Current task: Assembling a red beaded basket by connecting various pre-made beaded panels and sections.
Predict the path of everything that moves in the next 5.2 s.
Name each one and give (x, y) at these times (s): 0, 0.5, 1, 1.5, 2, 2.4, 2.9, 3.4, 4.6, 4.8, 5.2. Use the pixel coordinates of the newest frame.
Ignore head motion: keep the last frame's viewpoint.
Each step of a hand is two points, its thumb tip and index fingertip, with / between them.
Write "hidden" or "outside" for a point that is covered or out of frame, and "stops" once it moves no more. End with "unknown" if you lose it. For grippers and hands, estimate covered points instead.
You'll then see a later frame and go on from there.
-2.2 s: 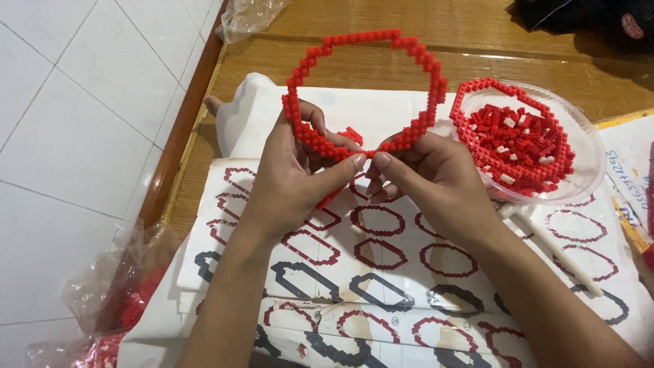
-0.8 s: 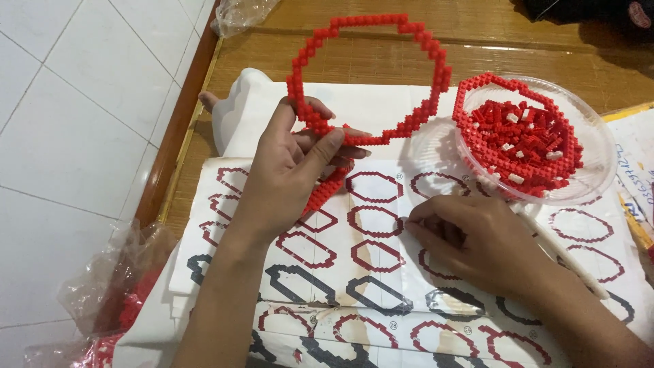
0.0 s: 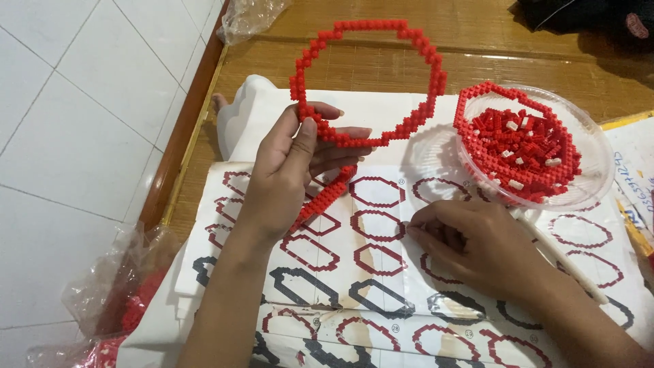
red beaded ring: (368, 83) (300, 33) (244, 97) (339, 113) (386, 38) (364, 52) (345, 54) (355, 53) (387, 57) (387, 61) (389, 81)
red beaded ring: (513, 134) (513, 134) (513, 134) (513, 130) (562, 13) (616, 36) (630, 42) (627, 41) (627, 38) stops
left hand: (313, 119)/(340, 121) (255, 95)/(288, 94) (217, 151)/(217, 133) (300, 143)/(288, 111) (342, 79)/(331, 60) (325, 91)/(317, 83) (326, 96)/(310, 92) (335, 97)/(322, 95) (323, 83)/(335, 89) (322, 81)/(340, 89) (322, 84)/(342, 97)
right hand: (416, 236)/(412, 231) (414, 240)/(410, 234) (413, 247)/(411, 241) (509, 178)/(497, 169) (525, 65)/(532, 60) (564, 72)/(578, 58) (577, 77)/(587, 64) (578, 76)/(588, 63) (574, 84)/(583, 68) (573, 84)/(580, 72) (564, 84)/(574, 72)

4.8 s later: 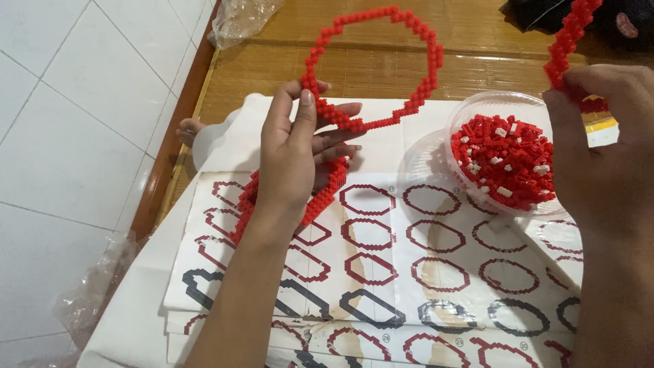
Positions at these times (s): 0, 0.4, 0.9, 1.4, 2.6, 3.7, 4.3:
red beaded ring: (372, 70) (374, 90) (372, 90) (372, 90) (358, 84) (321, 70) (321, 49)
red beaded ring: (605, 46) (607, 42) (607, 41) (605, 39) (589, 41) (589, 48) (582, 49)
left hand: (307, 91)/(326, 98) (307, 94)/(328, 106) (301, 96)/(325, 102) (298, 96)/(324, 104) (296, 94)/(319, 102) (251, 93)/(280, 93) (275, 89)/(272, 65)
right hand: (559, 90)/(565, 78) (550, 89)/(560, 77) (552, 88)/(561, 74) (556, 87)/(563, 71) (541, 88)/(544, 81) (542, 95)/(545, 84) (540, 95)/(541, 85)

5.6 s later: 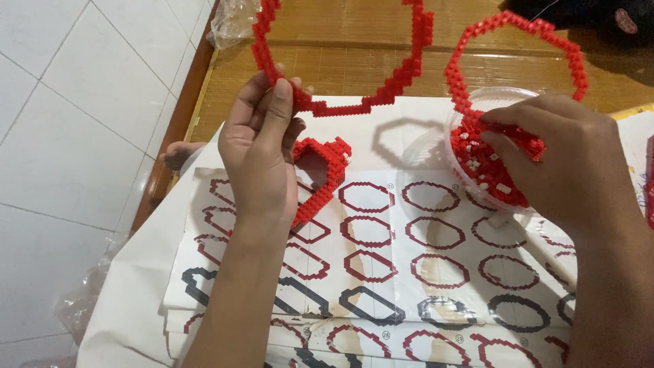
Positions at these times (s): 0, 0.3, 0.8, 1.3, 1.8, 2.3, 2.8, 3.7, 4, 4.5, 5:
red beaded ring: (342, 39) (327, 47) (348, 85) (365, 70) (411, 80) (409, 82) (407, 83) (409, 89) (414, 85) stops
red beaded ring: (516, 82) (508, 118) (509, 125) stops
left hand: (283, 89)/(275, 72) (266, 85)/(272, 79) (277, 84)/(284, 86) (295, 89)/(293, 88) (339, 110)/(330, 103) (340, 113)/(330, 108) (341, 112)/(336, 109) (327, 103)/(337, 114) stops
right hand: (491, 132)/(487, 119) (494, 147)/(490, 132) (484, 147)/(487, 145) (505, 110)/(500, 102) (446, 145)/(471, 122) (448, 145)/(471, 121) (448, 140)/(465, 125) (457, 144)/(464, 129) (458, 141)/(466, 119) stops

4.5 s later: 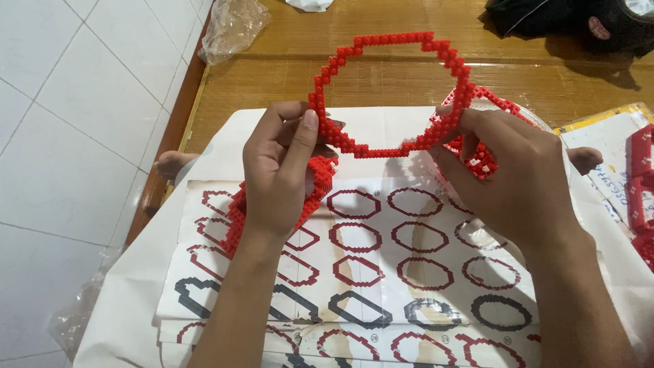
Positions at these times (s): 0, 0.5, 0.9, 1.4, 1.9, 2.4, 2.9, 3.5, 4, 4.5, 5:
red beaded ring: (390, 95) (390, 97) (390, 96) (386, 96) (378, 107) (383, 136) (385, 137) (385, 137) (386, 137) (382, 118) (391, 101)
left hand: (311, 115)/(323, 123) (312, 117)/(322, 127) (311, 117)/(322, 125) (307, 116)/(318, 119) (301, 117)/(309, 136) (307, 126)/(302, 167) (309, 128)/(303, 170) (310, 129)/(303, 170) (309, 130)/(303, 171) (307, 124)/(312, 154) (313, 127)/(316, 146)
right hand: (438, 147)/(444, 131) (436, 147)/(442, 131) (435, 146)/(444, 134) (433, 148)/(438, 124) (437, 150)/(451, 145) (442, 151)/(468, 173) (437, 152)/(465, 169) (439, 151)/(467, 169) (442, 150)/(468, 169) (443, 157)/(455, 164) (444, 150)/(452, 151)

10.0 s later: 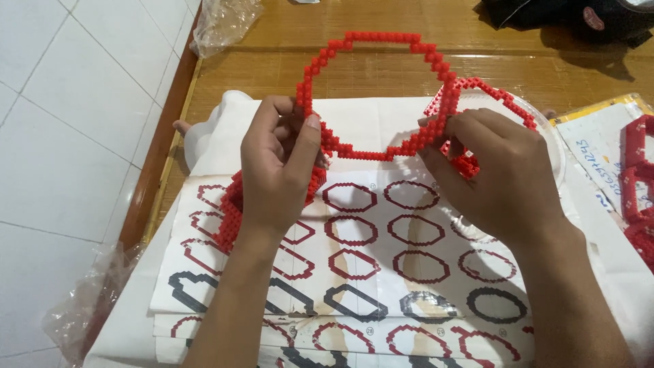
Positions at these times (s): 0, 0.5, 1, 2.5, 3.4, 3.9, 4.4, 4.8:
red beaded ring: (377, 96) (375, 95) (375, 91) (278, 37) (298, 43) (308, 46) (313, 49) (316, 49)
left hand: (314, 120)/(311, 129) (333, 122)/(313, 120) (354, 136)/(311, 112) (285, 102)/(276, 97) (307, 113)/(310, 96) (306, 116)/(314, 107) stops
right hand: (430, 147)/(442, 151) (425, 148)/(443, 154) (422, 146)/(432, 145) (532, 84)/(527, 55) (492, 101)/(491, 67) (488, 106)/(484, 70) stops

